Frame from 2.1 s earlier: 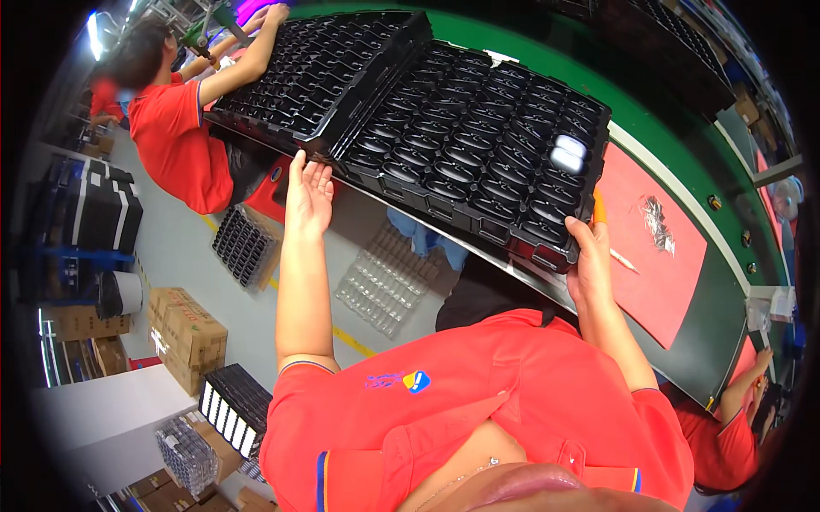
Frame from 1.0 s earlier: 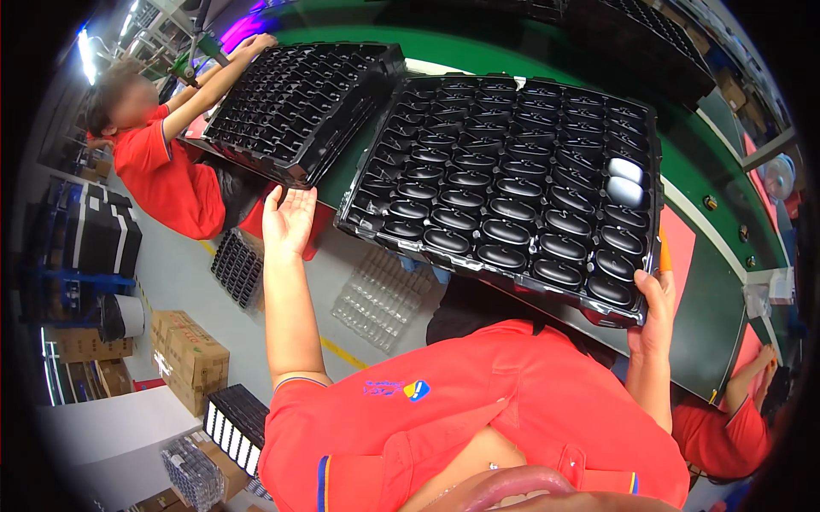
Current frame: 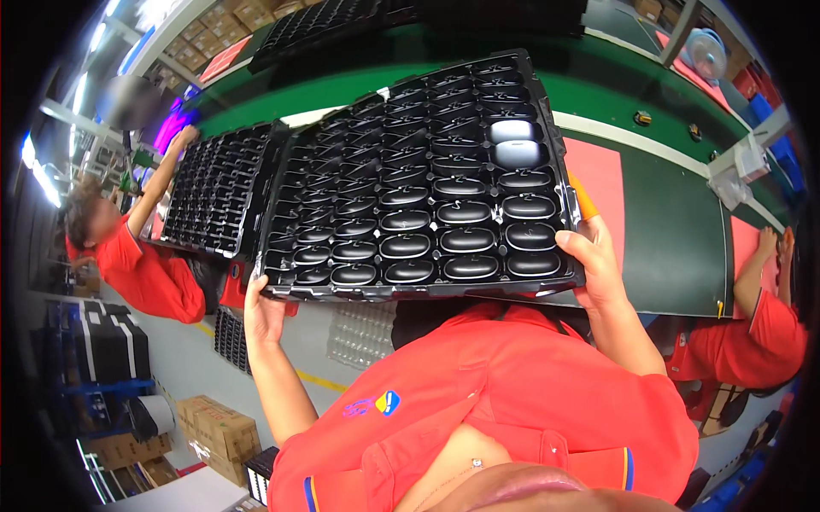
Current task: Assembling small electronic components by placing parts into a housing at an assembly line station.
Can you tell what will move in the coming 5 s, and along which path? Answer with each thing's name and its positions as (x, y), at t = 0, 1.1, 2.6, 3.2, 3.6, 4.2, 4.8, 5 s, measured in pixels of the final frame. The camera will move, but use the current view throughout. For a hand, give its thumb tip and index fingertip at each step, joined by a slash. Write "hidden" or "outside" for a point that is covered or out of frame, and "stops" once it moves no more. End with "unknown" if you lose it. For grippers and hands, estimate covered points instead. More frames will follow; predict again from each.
black plastic tray of case shells: (410, 186) (385, 201) (368, 212) stops
electronic module with yellow battery: (642, 118) (642, 118) (642, 118) (642, 118) (642, 118) (212, 235) (238, 416) (249, 423)
dark grey earbud case shell: hidden hidden hidden hidden hidden (266, 141) (238, 412) (245, 421)
left hand: (267, 278)/(272, 256) (263, 287)/(269, 265) (234, 389)/(243, 376) (259, 413)/(262, 405) (226, 228)/(221, 219) (201, 228)/(212, 222) (233, 413)/(230, 397) (252, 419)/(236, 405)
right hand: (564, 234)/(562, 177) (524, 249)/(532, 193) (479, 121)/(484, 88) (308, 145)/(312, 136) (321, 134)/(325, 124) (275, 161)/(275, 152) (251, 409)/(242, 408) (258, 420)/(246, 418)

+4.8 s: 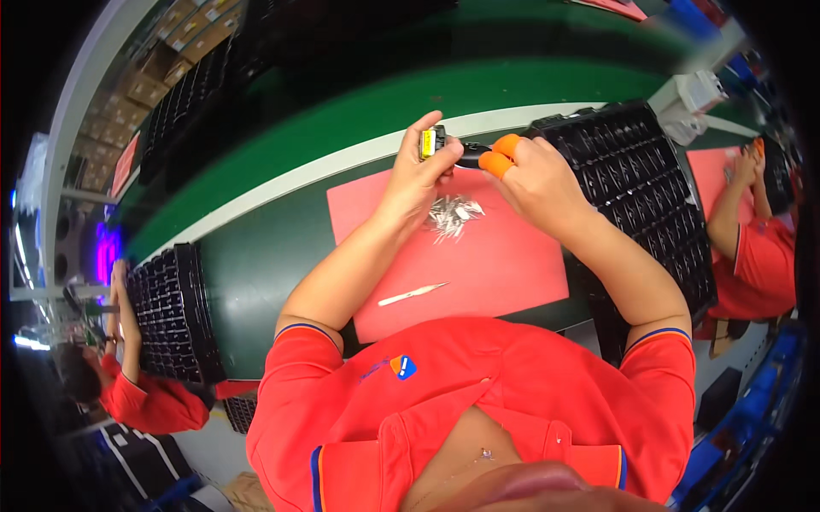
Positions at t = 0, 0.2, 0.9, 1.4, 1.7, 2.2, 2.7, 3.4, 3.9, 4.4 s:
electronic module with yellow battery: (432, 142) (414, 152) (430, 144) (436, 146) (443, 157) (448, 159) (449, 159) (434, 156) (398, 145) (347, 207)
dark grey earbud case shell: (471, 155) (446, 161) (481, 157) (473, 132) (462, 138) (458, 143) (461, 144) (445, 150) (413, 142) (359, 206)
left hand: (457, 144)/(439, 118) (435, 160)/(421, 125) (459, 154)/(451, 118) (429, 136)/(430, 122) (431, 152)/(435, 143) (441, 154)/(446, 141) (440, 156)/(444, 144) (425, 147)/(437, 139) (394, 133)/(394, 113) (349, 201)/(334, 176)
right hand: (496, 177)/(491, 165) (468, 181)/(463, 166) (486, 136)/(470, 149) (490, 131)/(479, 117) (476, 150)/(473, 127) (469, 155)/(471, 130) (472, 158)/(478, 133) (470, 148)/(467, 135) (511, 161)/(506, 141) (624, 165)/(621, 163)

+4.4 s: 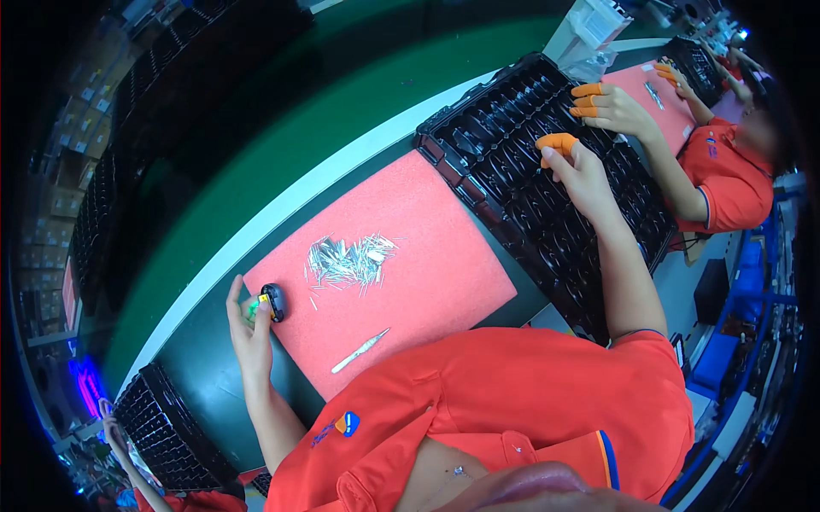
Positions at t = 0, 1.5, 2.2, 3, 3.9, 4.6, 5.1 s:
electronic module with yellow battery: (264, 305) hidden (274, 319) stops
black earbud case shell: hidden hidden (334, 235) (348, 228) hidden (364, 198) (368, 219)
left hand: (263, 301)/(239, 277) (289, 275)/(285, 245) (327, 251)/(320, 212) (352, 250)/(329, 204) unknown
right hand: (544, 149)/(539, 145) (475, 144)/(486, 135) (365, 228)/(358, 212) (347, 207)/(341, 208) (363, 163)/(357, 168) (367, 180)/(361, 184) (371, 205)/(367, 203)

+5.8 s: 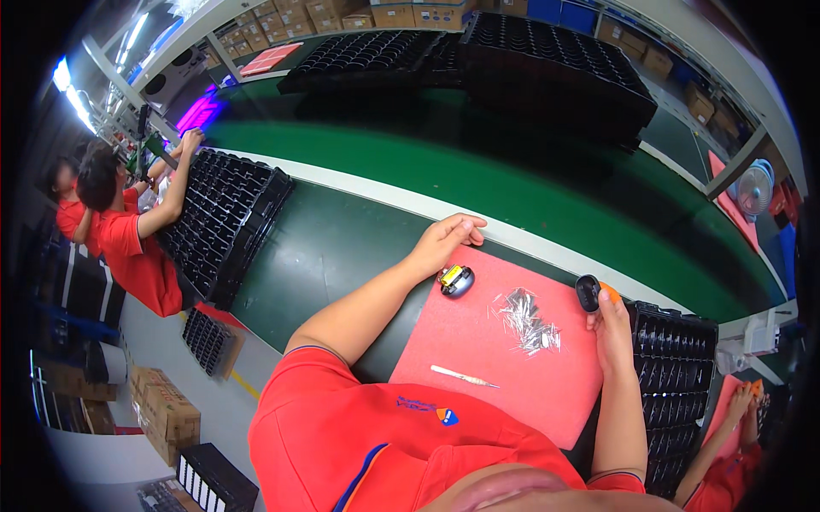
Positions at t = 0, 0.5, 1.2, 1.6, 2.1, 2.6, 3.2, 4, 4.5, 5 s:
black earbud case shell: (588, 293) (601, 294) (596, 284) (596, 280) (595, 274) (596, 275) (603, 271) (604, 268) stops
left hand: (469, 222)/(484, 225) (457, 200)/(473, 200) (458, 196)/(472, 194) (458, 197)/(472, 196) (463, 194)/(474, 190) (468, 194)/(480, 191) (472, 191)/(483, 187) (478, 190)/(487, 185) (482, 191)/(491, 187) (487, 198)/(493, 193)

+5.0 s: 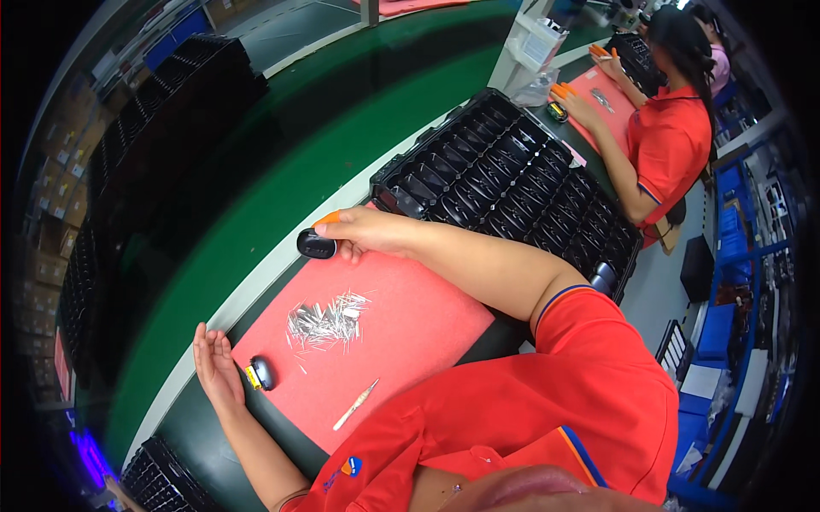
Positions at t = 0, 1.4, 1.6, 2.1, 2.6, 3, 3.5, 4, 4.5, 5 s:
electronic module with yellow battery: (254, 376) (254, 376) (254, 376) (254, 376) (238, 393) (229, 360) (225, 215) (237, 207) stops
dark grey earbud case shell: (264, 372) (264, 372) (264, 372) (264, 372) (246, 390) (243, 361) (232, 222) (246, 214) stops
black earbud case shell: (316, 243) (322, 209) (323, 217) (316, 250) (310, 252) (306, 262) (315, 239) (321, 239) (313, 249) (320, 262)
left hand: (201, 341)/(202, 323) (235, 352)/(231, 338) (234, 353)/(234, 341) (222, 371)/(222, 360) (259, 400)/(220, 380) (254, 368)/(220, 337) (237, 232)/(220, 206) (209, 241)/(198, 225) (207, 282)/(216, 265) (211, 284)/(218, 267)
right hand: (318, 225)/(318, 235) (326, 201)/(320, 196) (326, 210)/(324, 203) (316, 242)/(320, 237) (308, 243)/(313, 233) (308, 251)/(309, 246) (318, 234)/(316, 231) (323, 230)/(318, 229) (314, 237)/(312, 237) (324, 247)/(314, 251)

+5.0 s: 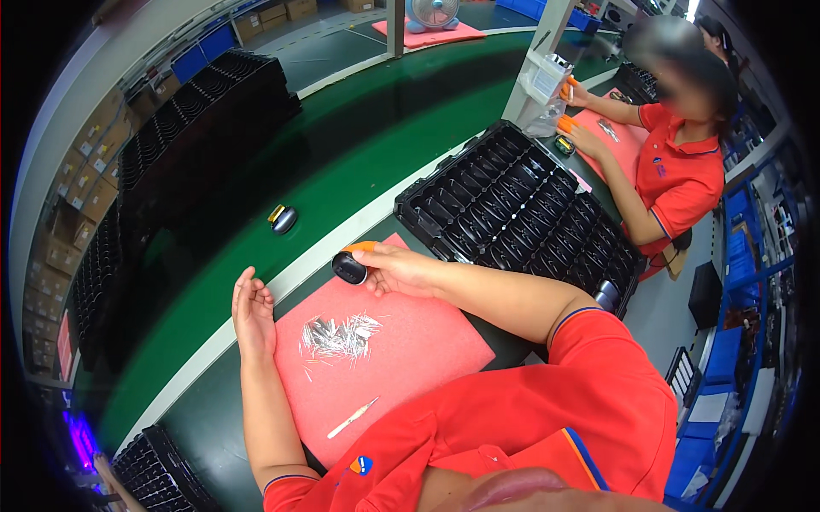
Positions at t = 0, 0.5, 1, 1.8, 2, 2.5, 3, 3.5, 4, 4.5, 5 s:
black earbud case shell: (350, 268) (352, 263) (353, 259) (354, 262) (349, 261) (349, 258) (353, 259) (349, 287) (355, 305) (352, 316) (368, 312)
left hand: (244, 281)/(251, 267) (246, 280)/(252, 266) (246, 279)/(252, 266) (254, 274)/(260, 262) (255, 274)/(261, 263) (255, 272)/(260, 262) (256, 273)/(261, 263) (250, 299)/(256, 287) (249, 318)/(255, 307) (244, 324)/(250, 314) (255, 321)/(262, 310)
right hand: (355, 253)/(344, 258) (360, 249)/(346, 253) (358, 240)/(347, 253) (359, 245)/(347, 258) (355, 243)/(344, 258) (355, 241)/(346, 257) (358, 244)/(347, 258) (355, 267)/(346, 281) (358, 287)/(349, 299) (355, 298)/(350, 315) (370, 294)/(365, 310)

